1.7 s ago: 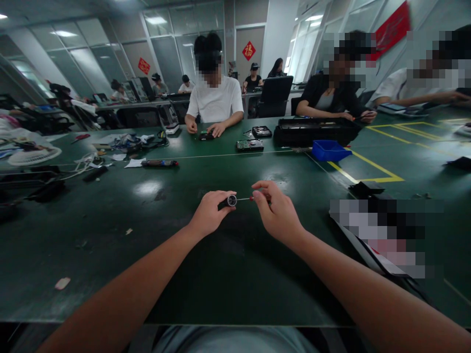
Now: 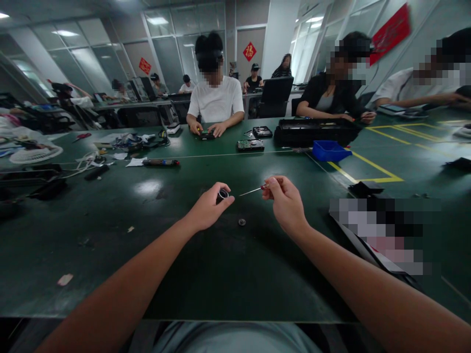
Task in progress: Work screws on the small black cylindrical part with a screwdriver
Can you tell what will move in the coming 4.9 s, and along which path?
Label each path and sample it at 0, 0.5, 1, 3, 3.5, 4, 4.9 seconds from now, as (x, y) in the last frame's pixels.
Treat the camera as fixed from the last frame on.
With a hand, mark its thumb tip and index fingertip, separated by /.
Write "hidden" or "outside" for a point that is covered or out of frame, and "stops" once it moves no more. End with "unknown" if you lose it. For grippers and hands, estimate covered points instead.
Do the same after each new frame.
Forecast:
black cylindrical part: (222, 196) (215, 192) (209, 189) hidden hidden hidden (211, 197)
left hand: (232, 198)/(230, 192) (244, 227)/(245, 220) (222, 188)/(222, 189) unknown

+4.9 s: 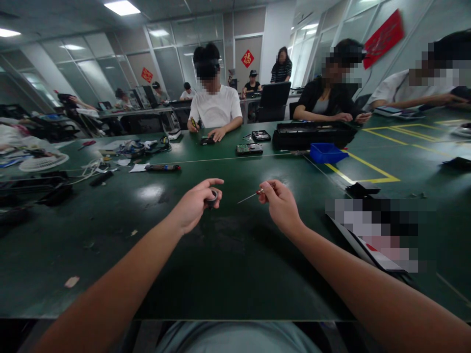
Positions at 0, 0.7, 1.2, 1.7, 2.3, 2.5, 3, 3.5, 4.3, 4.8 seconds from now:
small red-handled screwdriver: (256, 194) (250, 197) (246, 195) (247, 195) (247, 195) (247, 196) (247, 197) (247, 197) (245, 201) (245, 202)
black cylindrical part: (211, 200) (224, 207) stops
left hand: (214, 197)/(223, 184) (225, 211)/(231, 202) (226, 209)/(231, 196) (227, 208)/(231, 194) (228, 209)/(232, 195) stops
right hand: (263, 183)/(259, 189) (254, 188)/(252, 193) (252, 190)/(250, 190) (255, 190)/(252, 190) (253, 191)/(250, 190) (253, 191)/(250, 191) (251, 193)/(249, 192) (252, 193)/(249, 192) (247, 198)/(256, 204) (250, 200)/(245, 202)

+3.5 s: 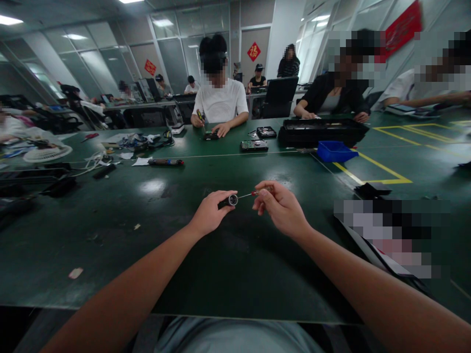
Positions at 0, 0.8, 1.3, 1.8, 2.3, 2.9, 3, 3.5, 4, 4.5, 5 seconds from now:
small red-handled screwdriver: (253, 194) (251, 198) (251, 199) (252, 200) (254, 201) (254, 199) (254, 199) (255, 198) (257, 193) (261, 188) (260, 187)
small round metal end cap: (233, 200) (235, 200) (234, 200) (236, 201) (235, 201) (237, 202) (237, 203) (236, 201) (236, 200) (238, 224) (238, 224)
left hand: (233, 207)/(237, 192) (235, 208)/(239, 193) (234, 207)/(239, 193) (236, 208)/(241, 193) (236, 208)/(240, 193) (237, 209)/(242, 194) (237, 210)/(242, 195) (236, 209)/(240, 193) (236, 206)/(239, 194) (232, 203)/(234, 191) (237, 208)/(236, 203)
right hand: (259, 190)/(255, 189) (253, 195)/(262, 201) (256, 198)/(251, 200) (259, 194)/(253, 198) (259, 192)/(255, 198) (258, 192)/(257, 190) (258, 191)/(256, 195) (261, 190)/(257, 188) (269, 180)/(262, 188) (275, 178)/(268, 183) (268, 183)/(265, 183)

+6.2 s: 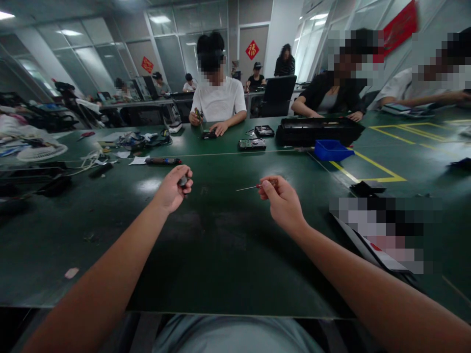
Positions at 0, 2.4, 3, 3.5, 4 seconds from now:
black cylindrical part: (183, 181) hidden hidden (51, 203) (160, 182)

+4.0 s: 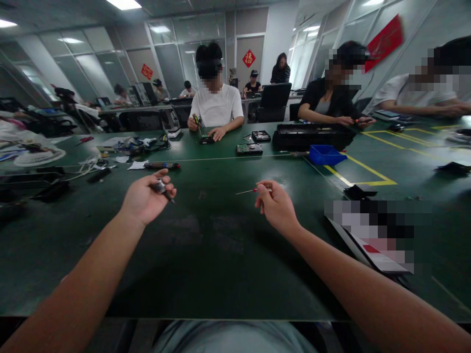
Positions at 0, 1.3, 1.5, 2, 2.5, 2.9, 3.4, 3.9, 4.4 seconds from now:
small red-handled screwdriver: (253, 190) (248, 203) (248, 203) (252, 195) (251, 195) (250, 195) (249, 197) (251, 198) (255, 197)
black cylindrical part: (159, 187) (227, 204) (227, 203) (228, 203) (228, 204) (227, 203) (227, 203) (228, 203) (231, 206)
left hand: (162, 182)/(166, 171) (231, 208)/(235, 196) (231, 208)/(236, 195) (232, 209)/(236, 196) (232, 209)/(236, 195) (231, 208)/(236, 194) (231, 208)/(235, 193) (232, 208)/(236, 193) (235, 210)/(241, 196)
right hand: (258, 185)/(255, 188) (248, 196)/(247, 203) (253, 195)/(248, 197) (258, 189)/(253, 190) (256, 190)/(252, 191) (255, 191)/(252, 192) (257, 191)/(249, 187) (258, 189)/(253, 189) (263, 181)/(261, 190)

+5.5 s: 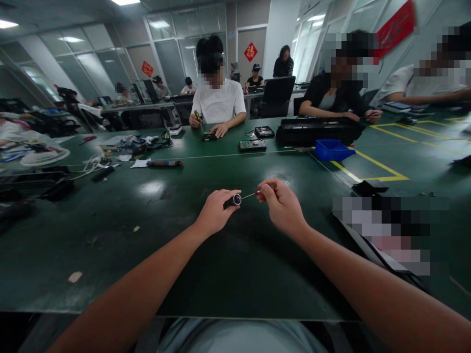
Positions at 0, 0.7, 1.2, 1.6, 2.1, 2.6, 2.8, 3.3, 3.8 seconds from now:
black cylindrical part: (233, 201) (234, 202) (234, 203) (235, 205) (228, 195) (237, 208) (233, 206) (222, 198) (125, 196)
small round metal end cap: (237, 199) (239, 201) (239, 202) (241, 205) (250, 210) (250, 210) (250, 210) hidden hidden
left hand: (238, 206)/(242, 192) (238, 208)/(243, 193) (237, 208)/(243, 194) (238, 210)/(243, 196) (236, 200)/(236, 186) (244, 210)/(246, 206) (247, 214)/(251, 205) (231, 198)/(234, 198) (128, 188)/(131, 188)

